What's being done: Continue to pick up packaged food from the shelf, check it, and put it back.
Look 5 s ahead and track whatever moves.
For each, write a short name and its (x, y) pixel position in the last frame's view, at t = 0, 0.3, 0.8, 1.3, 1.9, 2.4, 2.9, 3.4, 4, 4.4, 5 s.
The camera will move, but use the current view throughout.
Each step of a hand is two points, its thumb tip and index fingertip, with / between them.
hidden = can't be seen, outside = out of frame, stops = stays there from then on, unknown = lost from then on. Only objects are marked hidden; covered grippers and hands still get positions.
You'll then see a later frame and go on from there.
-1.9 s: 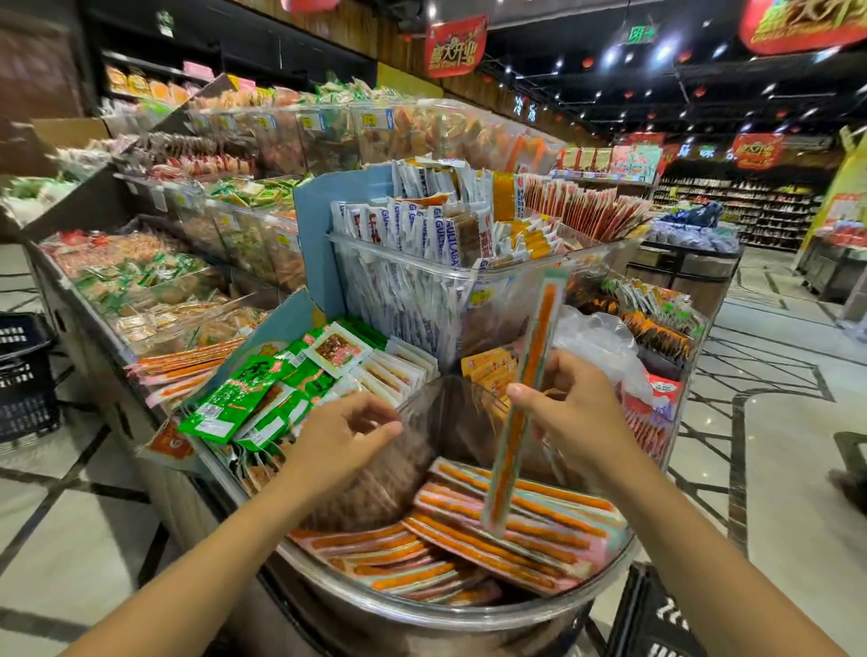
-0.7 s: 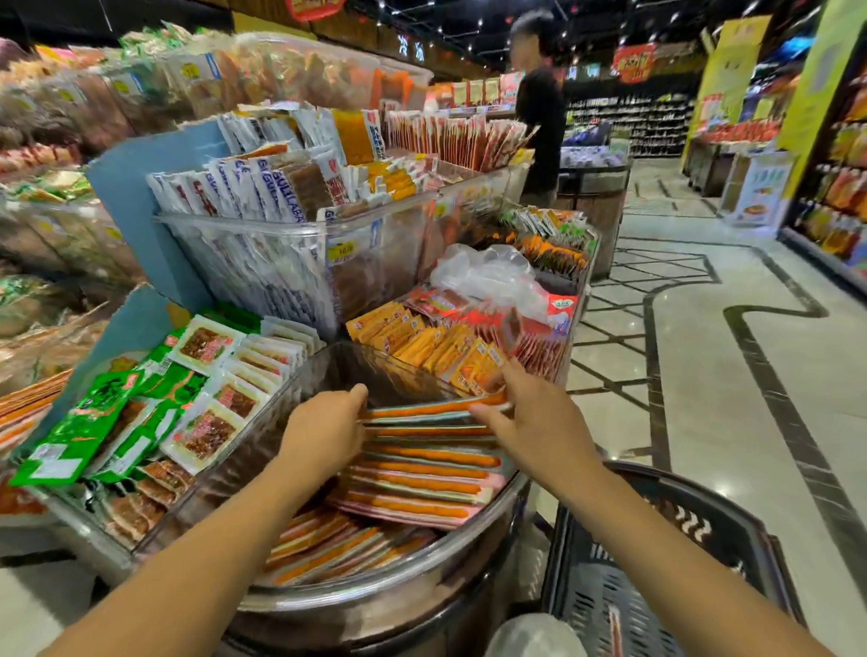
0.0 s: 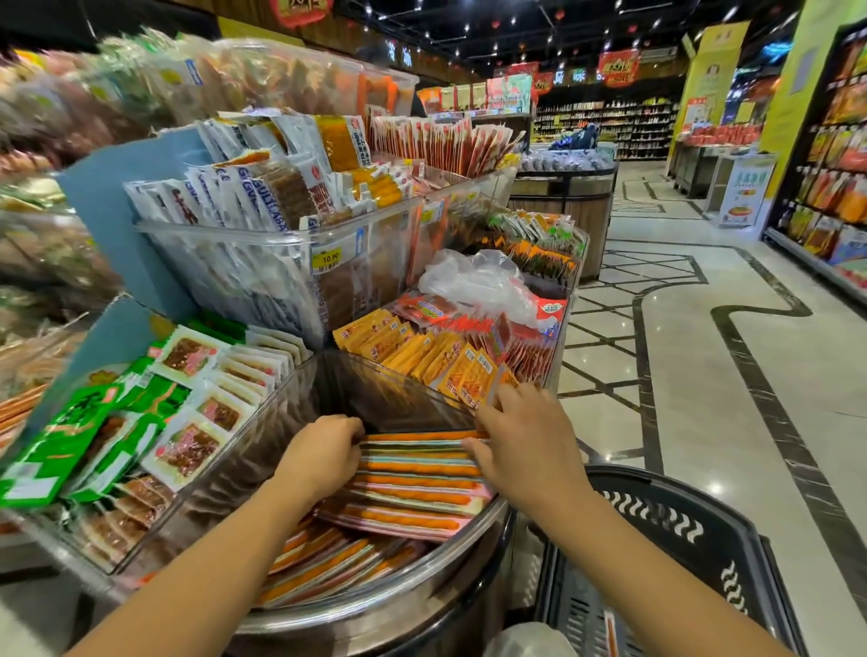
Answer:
orange snack stick in pale teal wrapper: (420, 438) (367, 460) stops
orange snack stick in green wrapper: hidden hidden hidden (248, 556) (340, 454) (374, 429) (371, 408) (385, 385) (337, 432) (308, 353) (420, 385)
left hand: (354, 441)/(367, 434) (322, 422)/(333, 406) (260, 420)/(255, 375) (260, 420)/(254, 377) (262, 428)/(261, 388) (377, 503)/(361, 506) (373, 493)/(356, 505) (357, 476)/(351, 477) (293, 447)/(303, 432) (227, 388)/(251, 385) (401, 474)/(388, 439)
right hand: (459, 441)/(482, 425) (431, 434)/(442, 427) (317, 555)/(292, 549) (256, 578)/(292, 541) (371, 348)/(373, 379) (450, 300)/(421, 334) (375, 411)/(380, 425) (380, 398)/(422, 427) (368, 416)/(367, 413) (361, 374)/(370, 377) (420, 376)/(429, 371)

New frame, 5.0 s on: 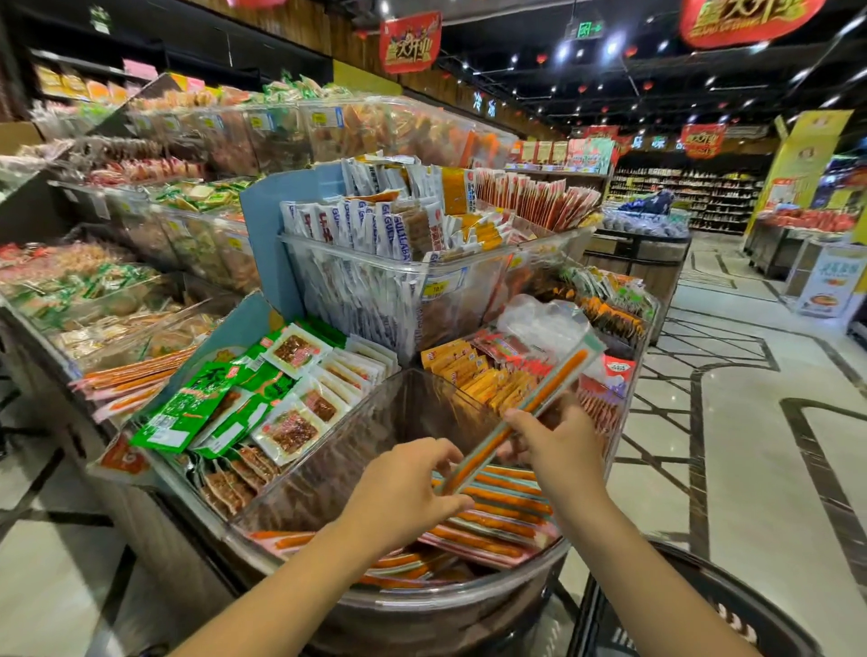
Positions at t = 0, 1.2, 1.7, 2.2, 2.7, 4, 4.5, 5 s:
orange snack stick in green wrapper: (522, 413) (492, 457) (470, 460) (470, 460) (470, 460) (470, 460) (470, 460) hidden
orange snack stick in pink wrapper: hidden hidden hidden hidden hidden (446, 505) (474, 425) (461, 436)
left hand: (476, 493)/(466, 458) (440, 456)/(444, 452) (361, 403)/(360, 387) (342, 412)/(335, 401) (341, 411)/(330, 406) (344, 412)/(335, 416) (454, 491)/(461, 489) (452, 493)/(457, 482)
right hand: (510, 406)/(519, 403) (521, 469)/(525, 475) (512, 477)/(516, 473) (361, 546)/(353, 528) (359, 581)/(344, 557) (472, 415)/(484, 423) (527, 351)/(507, 366) (471, 431)/(470, 441)

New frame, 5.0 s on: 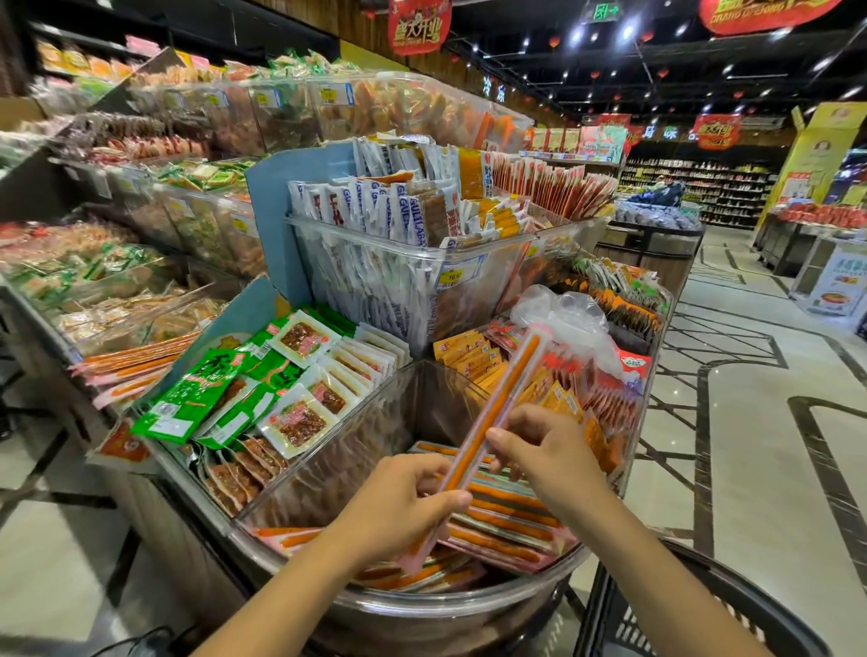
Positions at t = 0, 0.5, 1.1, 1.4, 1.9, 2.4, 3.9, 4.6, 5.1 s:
orange snack stick in pink wrapper: (481, 433) (507, 441) (466, 376) (517, 371) (516, 448) (502, 445) (498, 466) stops
orange snack stick in pale yellow wrapper: hidden hidden hidden hidden hidden hidden hidden (358, 561) (458, 483)
left hand: (469, 493)/(474, 481) (457, 483)/(456, 488) (404, 425)/(409, 427) (500, 485)/(487, 457) (431, 468)/(426, 461) (430, 436)/(429, 433) (363, 422)/(368, 378) stops
right hand: (490, 428)/(490, 439) (492, 457)/(479, 420) (480, 402)/(495, 408) (508, 366)/(525, 382) (550, 403)/(557, 405) (523, 443)/(537, 435) (412, 534)/(401, 515) (363, 580)/(371, 552) (489, 383)/(476, 405)

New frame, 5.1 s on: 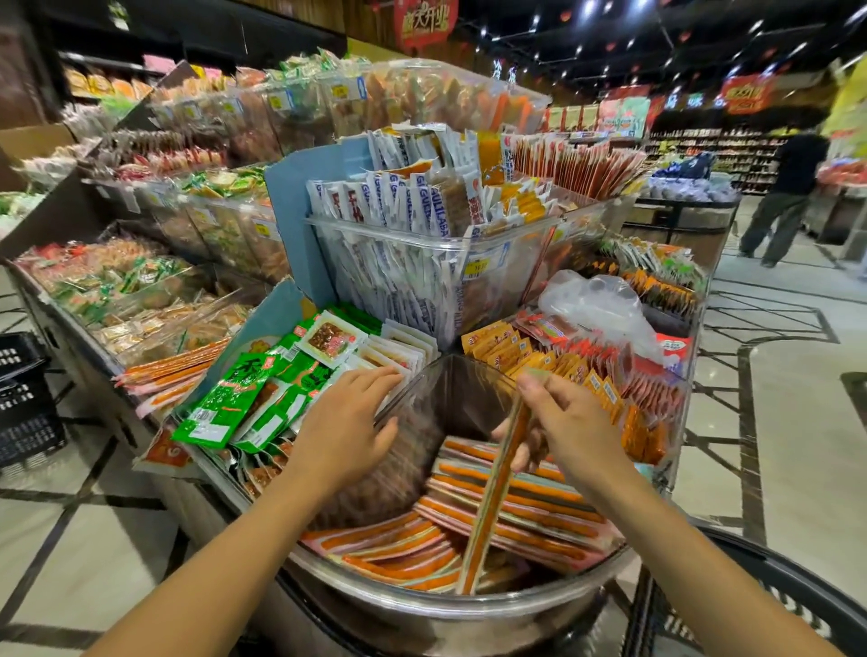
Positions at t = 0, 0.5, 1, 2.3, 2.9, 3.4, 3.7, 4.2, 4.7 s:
orange snack stick in pale yellow wrapper: (497, 481) (508, 443) (514, 425) (521, 326) (533, 408) (522, 438) (504, 442) (507, 450) (561, 458)
left hand: (398, 418)/(400, 374) (476, 478)/(469, 466) (483, 499)/(472, 508) (416, 428)/(416, 407) (477, 485)/(478, 456) (478, 458)/(467, 442) (474, 444)/(474, 428) (469, 450)/(483, 429) (396, 418)/(405, 383)
right hand: (523, 375)/(511, 399) (583, 331)/(546, 358) (491, 430)/(505, 456) (527, 361)/(537, 356) (525, 404)/(532, 414) (606, 421)/(633, 419) (583, 435)/(596, 431) (585, 451)/(601, 450) (482, 463)/(479, 452)

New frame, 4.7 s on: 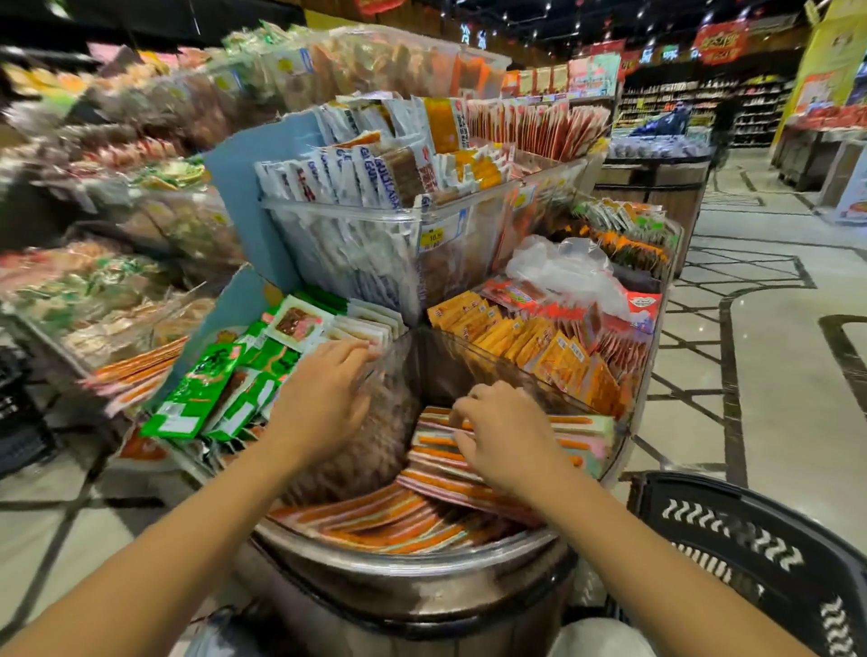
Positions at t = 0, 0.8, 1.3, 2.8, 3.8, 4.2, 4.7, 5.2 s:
orange snack stick in pink wrapper: hidden hidden (365, 523) (459, 381) (466, 359) (477, 370) (420, 314) (490, 349)
left hand: (366, 393)/(374, 359) (363, 392)/(363, 354) (364, 391)/(364, 353) (445, 476)/(434, 491) (435, 469)/(433, 462) (431, 463)/(426, 470) (378, 392)/(374, 395) (468, 436)/(455, 409)
right hand: (452, 429)/(450, 420) (369, 519)/(347, 496) (372, 528)/(363, 512) (495, 293)/(487, 303) (465, 370)/(470, 391) (468, 409)/(449, 373) (454, 344)/(460, 339) (496, 326)/(511, 343)

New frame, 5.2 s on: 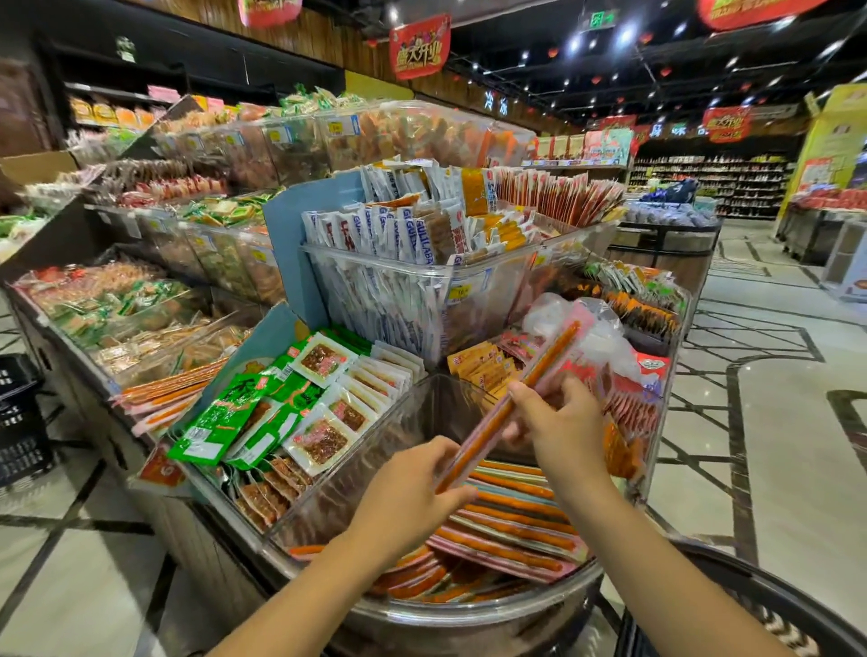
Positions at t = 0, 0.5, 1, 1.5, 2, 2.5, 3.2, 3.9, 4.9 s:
orange snack stick in pink wrapper: (512, 404) (512, 451) (511, 457) (511, 468) (511, 468) (511, 468) hidden hidden hidden
orange snack stick in yellow wrapper: hidden hidden hidden hidden hidden hidden (451, 470) (493, 427) (485, 448)
left hand: (482, 486)/(471, 457) (452, 448)/(457, 444) (455, 452)/(457, 449) (423, 431)/(431, 418) (384, 426)/(380, 391) (385, 426)/(380, 393) (386, 426)/(383, 400) (462, 502)/(457, 525) (405, 454)/(423, 446)
right hand: (516, 381)/(528, 397) (552, 434)/(551, 422) (545, 475)/(546, 476) (529, 474)/(534, 477) (414, 545)/(389, 541) (359, 585)/(352, 567) (460, 401)/(473, 418) (502, 406)/(497, 409) (472, 454)/(469, 447)

